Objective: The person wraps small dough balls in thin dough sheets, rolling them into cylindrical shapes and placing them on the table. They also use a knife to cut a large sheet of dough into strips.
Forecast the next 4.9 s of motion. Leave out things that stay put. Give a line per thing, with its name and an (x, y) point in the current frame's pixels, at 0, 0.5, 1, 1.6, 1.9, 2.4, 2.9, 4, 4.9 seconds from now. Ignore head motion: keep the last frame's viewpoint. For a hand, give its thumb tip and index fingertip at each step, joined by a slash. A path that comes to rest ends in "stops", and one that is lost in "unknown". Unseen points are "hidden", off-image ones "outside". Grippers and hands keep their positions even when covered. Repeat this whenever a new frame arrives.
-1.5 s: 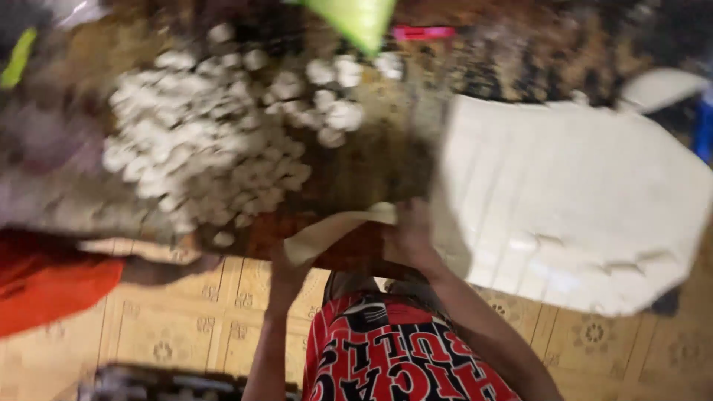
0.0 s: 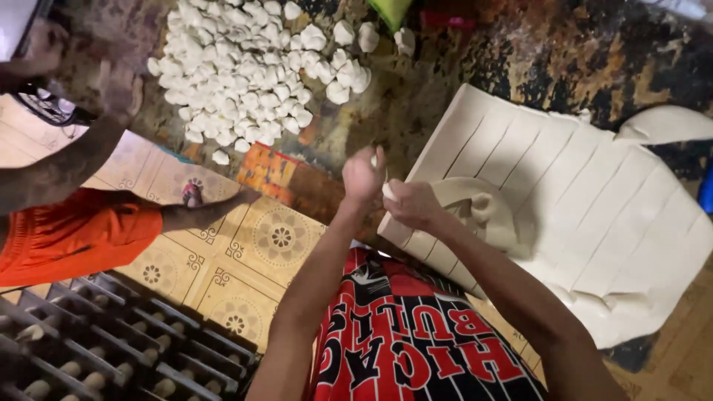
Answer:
long dough strip: (470, 195) (472, 196) (475, 199) (470, 200) (478, 201) (475, 207) (482, 207) (496, 217) (471, 231)
small dough piece: hidden hidden hidden hidden (388, 188) (391, 135) (394, 78) stops
left hand: (381, 150)/(374, 165) (375, 213)/(377, 190) (384, 180)/(379, 193) (391, 206)/(400, 193) (395, 183)/(388, 193) (390, 172)/(375, 142) (403, 187)/(397, 196) (409, 177)/(403, 183) (407, 204)/(407, 200)
right hand: (380, 204)/(397, 198) (374, 213)/(369, 190) (383, 213)/(391, 203) (389, 219)/(392, 193) (388, 215)/(395, 204) (389, 190)/(403, 164) (394, 216)/(406, 206) (412, 219)/(416, 225) (407, 225)/(415, 198)

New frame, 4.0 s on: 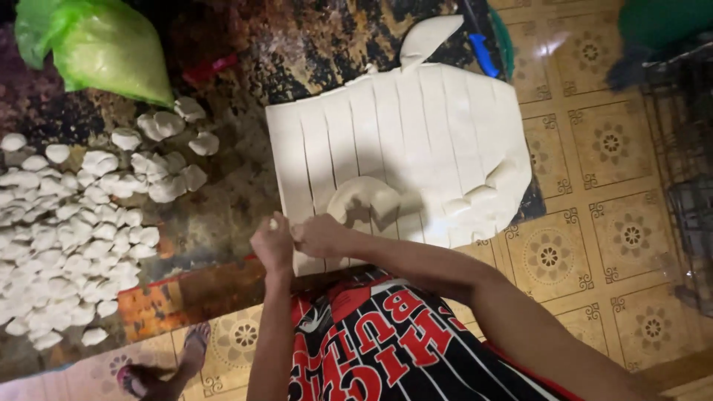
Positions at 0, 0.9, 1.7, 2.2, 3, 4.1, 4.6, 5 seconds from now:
long dough strip: (359, 195) (357, 217) (361, 225) (357, 225) (304, 240) (339, 228) (287, 270) (290, 250)
small dough piece: hidden hidden hidden hidden hidden (304, 225) (251, 211) (202, 197)
left hand: (275, 214)/(276, 223) (293, 236)/(291, 232) (297, 243)/(297, 230) (309, 222)/(309, 226) (290, 243)/(285, 228) (290, 231)/(295, 239) (228, 212)/(218, 210) (289, 249)/(288, 240)
right hand: (302, 248)/(309, 249) (307, 253)/(297, 225) (316, 252)/(307, 243) (309, 254)/(311, 231) (312, 254)/(297, 229) (307, 260)/(308, 244) (285, 282)/(280, 257) (300, 261)/(283, 244)

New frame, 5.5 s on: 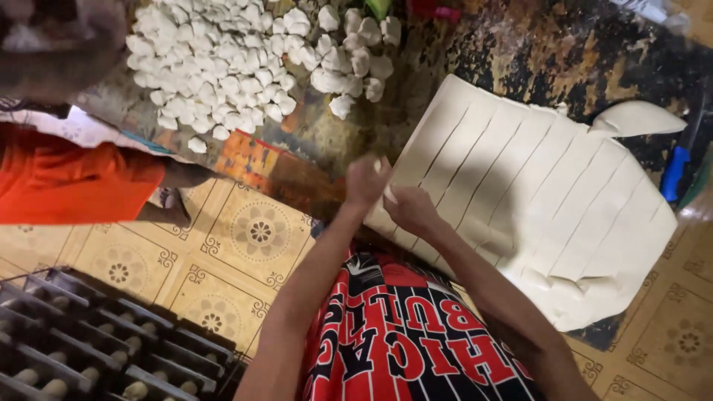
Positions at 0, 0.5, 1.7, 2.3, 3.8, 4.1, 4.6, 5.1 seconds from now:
long dough strip: (424, 140) (424, 140) (424, 140) (419, 153) (431, 230) (477, 214) (481, 212) (471, 209)
small dough piece: hidden hidden hidden hidden hidden (375, 222) (354, 140) (361, 143)
left hand: (384, 157)/(377, 169) (384, 196)/(386, 182) (403, 206)/(402, 188) (441, 82)/(444, 74) (370, 225)/(366, 223) (388, 217)/(383, 223) (372, 209)/(348, 170) (380, 222)/(378, 215)
right hand: (382, 205)/(388, 205) (375, 209)/(385, 187) (390, 213)/(390, 194) (435, 200)/(444, 185) (471, 217)/(487, 197) (370, 243)/(376, 225) (369, 214)/(377, 191) (378, 246)/(382, 221)

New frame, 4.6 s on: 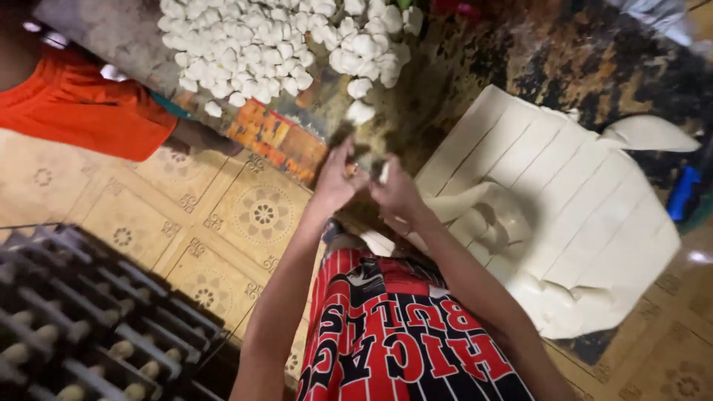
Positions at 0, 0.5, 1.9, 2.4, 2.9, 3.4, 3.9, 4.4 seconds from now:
long dough strip: (477, 200) (467, 200) (470, 202) (474, 206) (478, 206) (480, 220) (482, 208) (487, 213)
small dough piece: hidden hidden hidden hidden (382, 199) (352, 152) (340, 114) (340, 114)
left hand: (369, 181)/(351, 140) (376, 200)/(375, 194) (382, 193)/(381, 198) (356, 161)/(346, 154) (392, 196)/(389, 197) (368, 165)/(345, 146) (400, 189)/(397, 190) (387, 172)/(366, 141)
right hand: (366, 189)/(377, 167) (372, 225)/(379, 201) (372, 224)/(383, 191) (355, 237)/(356, 219) (386, 217)/(392, 192) (358, 224)/(360, 204) (388, 214)/(394, 190) (381, 196)/(391, 184)

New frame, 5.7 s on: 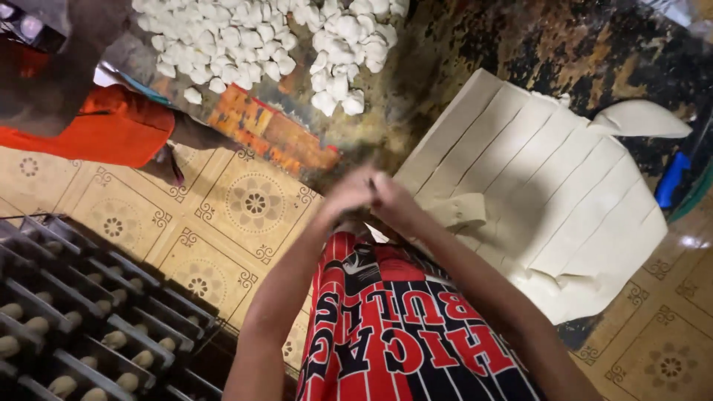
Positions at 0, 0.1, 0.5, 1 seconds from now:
left hand: (384, 186)/(379, 178) (377, 200)/(382, 192) (390, 196)/(394, 189) (383, 140)/(372, 143)
right hand: (372, 190)/(368, 184) (374, 210)/(374, 189) (391, 216)/(392, 190) (385, 204)/(388, 195)

